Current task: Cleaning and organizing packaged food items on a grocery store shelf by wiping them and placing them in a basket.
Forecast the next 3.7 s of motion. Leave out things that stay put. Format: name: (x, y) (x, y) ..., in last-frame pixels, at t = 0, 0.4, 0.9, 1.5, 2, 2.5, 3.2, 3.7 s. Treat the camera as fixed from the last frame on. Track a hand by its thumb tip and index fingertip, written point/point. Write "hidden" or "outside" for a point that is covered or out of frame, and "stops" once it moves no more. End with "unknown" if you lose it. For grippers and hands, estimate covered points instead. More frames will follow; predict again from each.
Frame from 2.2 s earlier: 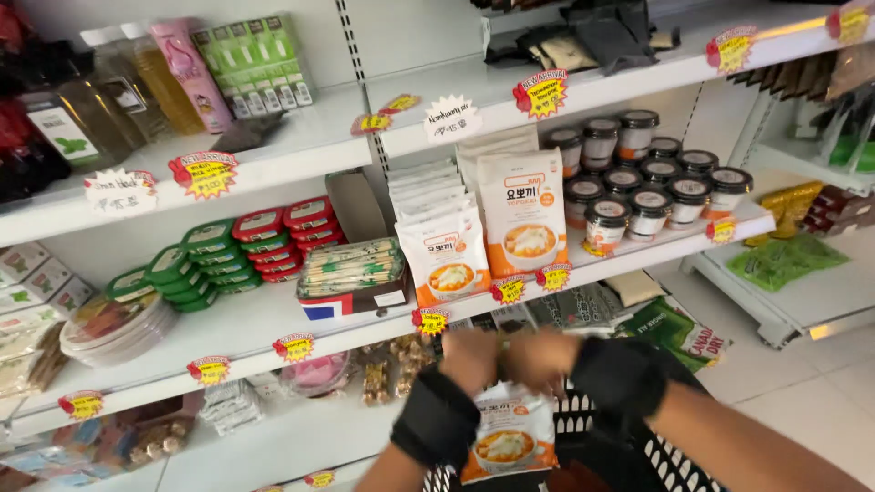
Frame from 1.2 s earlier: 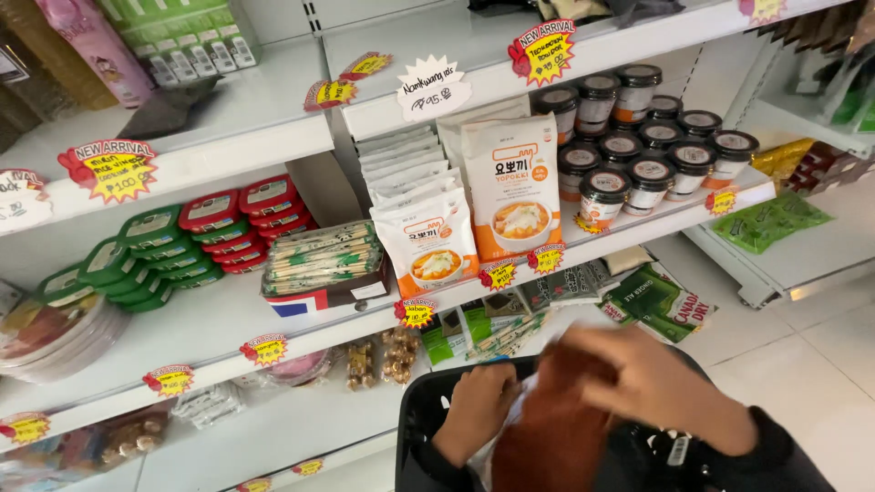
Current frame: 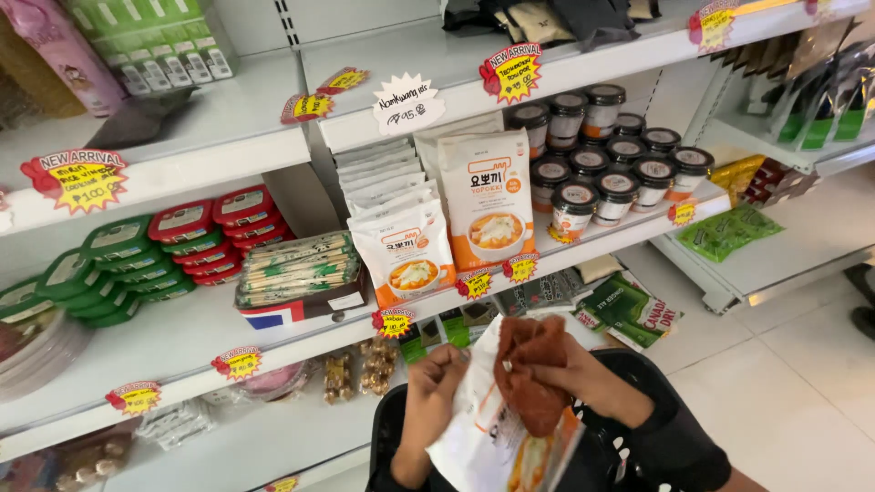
white and orange topokki pouch: (498, 417) (517, 377) (532, 390) (508, 377) (496, 363) (440, 349) (499, 300) (437, 352)
brown cleaning cloth: (532, 372) (574, 321) (527, 392) (504, 381) (498, 380) (478, 377) (576, 293) (463, 371)
left hand: (469, 358)/(465, 376) (464, 375)/(477, 357) (454, 363)/(491, 349) (431, 347)/(460, 331) (438, 358)/(445, 339) (369, 343)/(402, 317) (420, 336)/(410, 309) (465, 307)/(455, 283)
right hand: (530, 374)/(522, 350) (574, 312)/(571, 292) (482, 416)/(487, 336) (471, 431)/(458, 360) (461, 427)/(443, 365) (455, 442)/(447, 389) (545, 319)/(561, 279) (466, 406)/(441, 347)

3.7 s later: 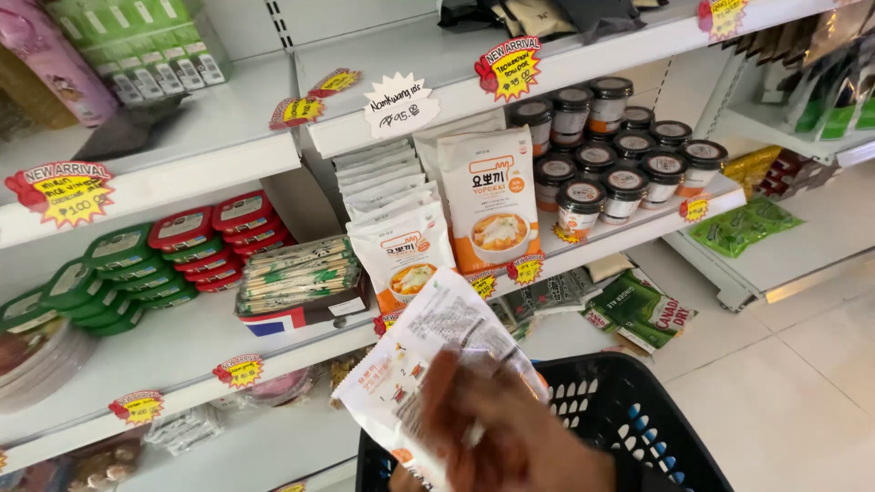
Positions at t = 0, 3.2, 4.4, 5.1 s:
white and orange topokki pouch: (440, 380) (449, 398) (440, 374) (460, 318)
brown cleaning cloth: (465, 417) (521, 368) hidden hidden
left hand: (469, 333)/(459, 306) (441, 468)/(447, 424) (366, 367)/(375, 350) (405, 306)/(394, 292)
right hand: (468, 458)/(441, 395) (526, 365)/(511, 353) (522, 432)/(502, 412) (501, 341)/(501, 343)

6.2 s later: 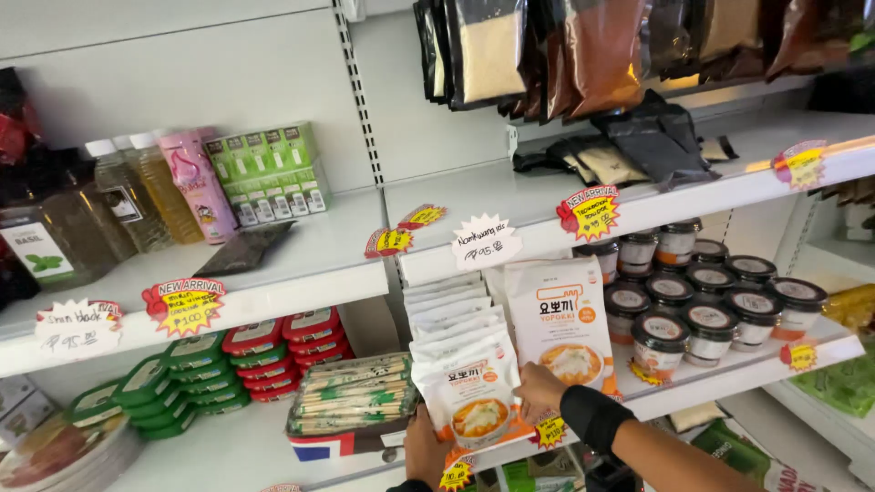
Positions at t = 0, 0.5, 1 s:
white and orange topokki pouch: (470, 396) (476, 388) (476, 373)
left hand: (452, 440)/(432, 410) (450, 419)/(436, 415) (452, 408)/(440, 408)

